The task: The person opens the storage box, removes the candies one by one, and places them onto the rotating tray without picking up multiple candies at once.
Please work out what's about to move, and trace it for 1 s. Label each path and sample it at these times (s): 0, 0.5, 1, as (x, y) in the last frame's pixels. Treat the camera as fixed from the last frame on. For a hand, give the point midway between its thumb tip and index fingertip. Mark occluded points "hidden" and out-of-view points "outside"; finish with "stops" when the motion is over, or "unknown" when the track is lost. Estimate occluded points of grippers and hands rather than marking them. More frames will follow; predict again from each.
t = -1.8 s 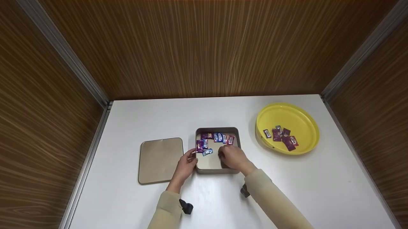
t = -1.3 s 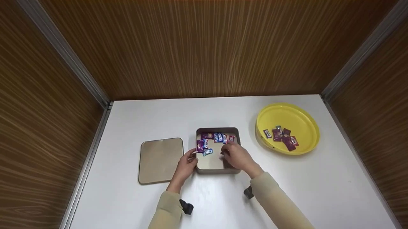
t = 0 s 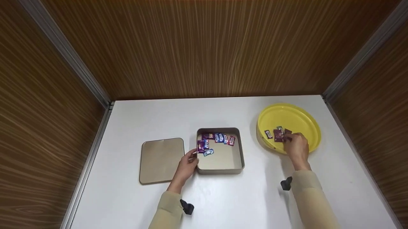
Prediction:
right hand: (290, 137) (300, 139) (292, 135)

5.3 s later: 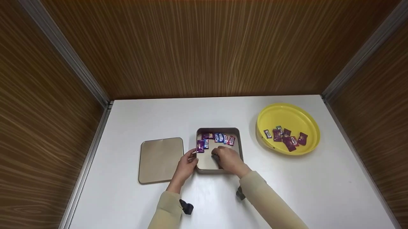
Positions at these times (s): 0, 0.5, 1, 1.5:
small light blue candy: (215, 158) (216, 158) (227, 153) (245, 149)
right hand: (218, 154) (221, 155) (229, 150) (248, 144)

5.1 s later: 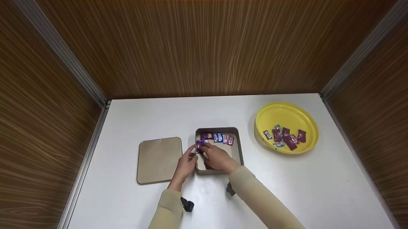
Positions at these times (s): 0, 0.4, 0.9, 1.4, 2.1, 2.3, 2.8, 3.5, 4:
purple candy packet: (200, 146) (199, 147) (203, 154) (205, 158) (208, 155) (209, 153) (215, 149) (233, 139) (247, 137)
right hand: (205, 151) (203, 150) (206, 153) (208, 156) (210, 155) (211, 153) (218, 149) (238, 138) (253, 135)

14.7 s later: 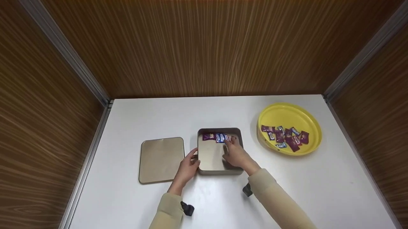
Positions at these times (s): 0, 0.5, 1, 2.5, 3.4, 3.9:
small red and white candy: (233, 140) (232, 140) (231, 142) hidden (234, 150) hidden
right hand: (228, 145) (228, 144) (224, 145) (227, 156) (237, 146) unknown

